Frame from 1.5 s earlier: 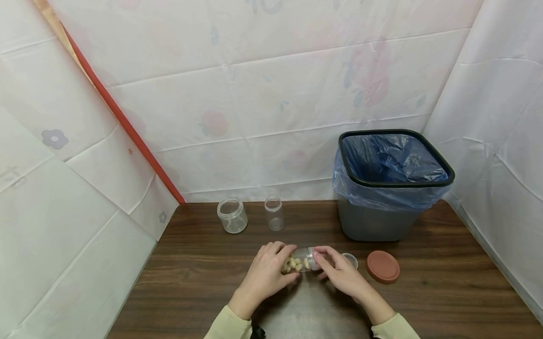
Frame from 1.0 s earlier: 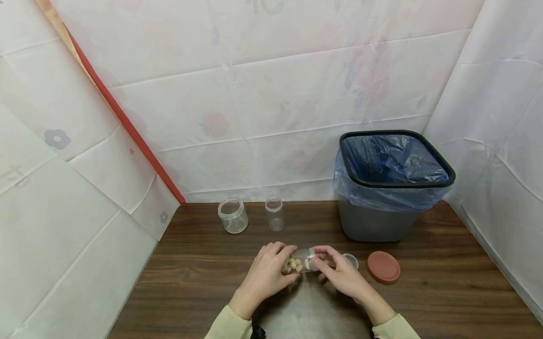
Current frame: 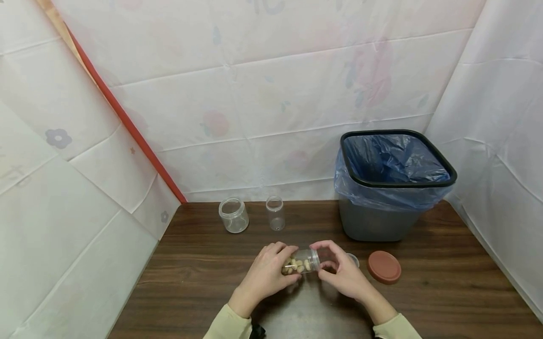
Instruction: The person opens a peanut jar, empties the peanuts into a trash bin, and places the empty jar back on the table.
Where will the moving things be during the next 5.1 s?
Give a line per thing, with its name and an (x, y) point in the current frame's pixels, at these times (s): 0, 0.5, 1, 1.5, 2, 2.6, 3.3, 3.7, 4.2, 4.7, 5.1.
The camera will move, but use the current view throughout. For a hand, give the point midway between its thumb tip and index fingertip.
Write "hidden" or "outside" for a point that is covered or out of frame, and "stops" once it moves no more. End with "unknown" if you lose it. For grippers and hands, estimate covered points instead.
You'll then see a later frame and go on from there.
clear jar of peanuts: (299, 262) (296, 258) (292, 255) (290, 253) (290, 253) (290, 253) (290, 252) stops
left hand: (292, 264) (288, 261) (285, 258) (282, 256) (283, 256) (283, 256) stops
right hand: (308, 260) (312, 256) (310, 260) (311, 263) (311, 265) (311, 265) (358, 231) (419, 216) (451, 168) (432, 154) (431, 156)

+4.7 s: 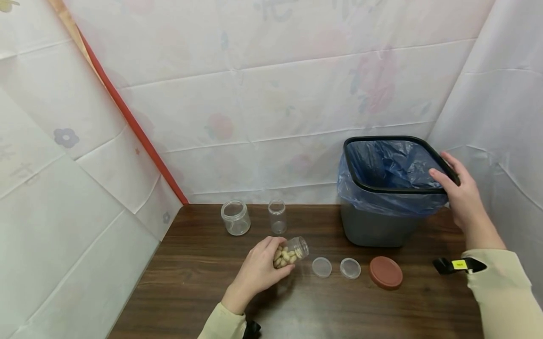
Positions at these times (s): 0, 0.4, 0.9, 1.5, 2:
clear jar of peanuts: (290, 253) (290, 252) (289, 239) (306, 175) (322, 154)
left hand: (283, 257) (282, 256) (282, 241) (300, 177) (318, 155)

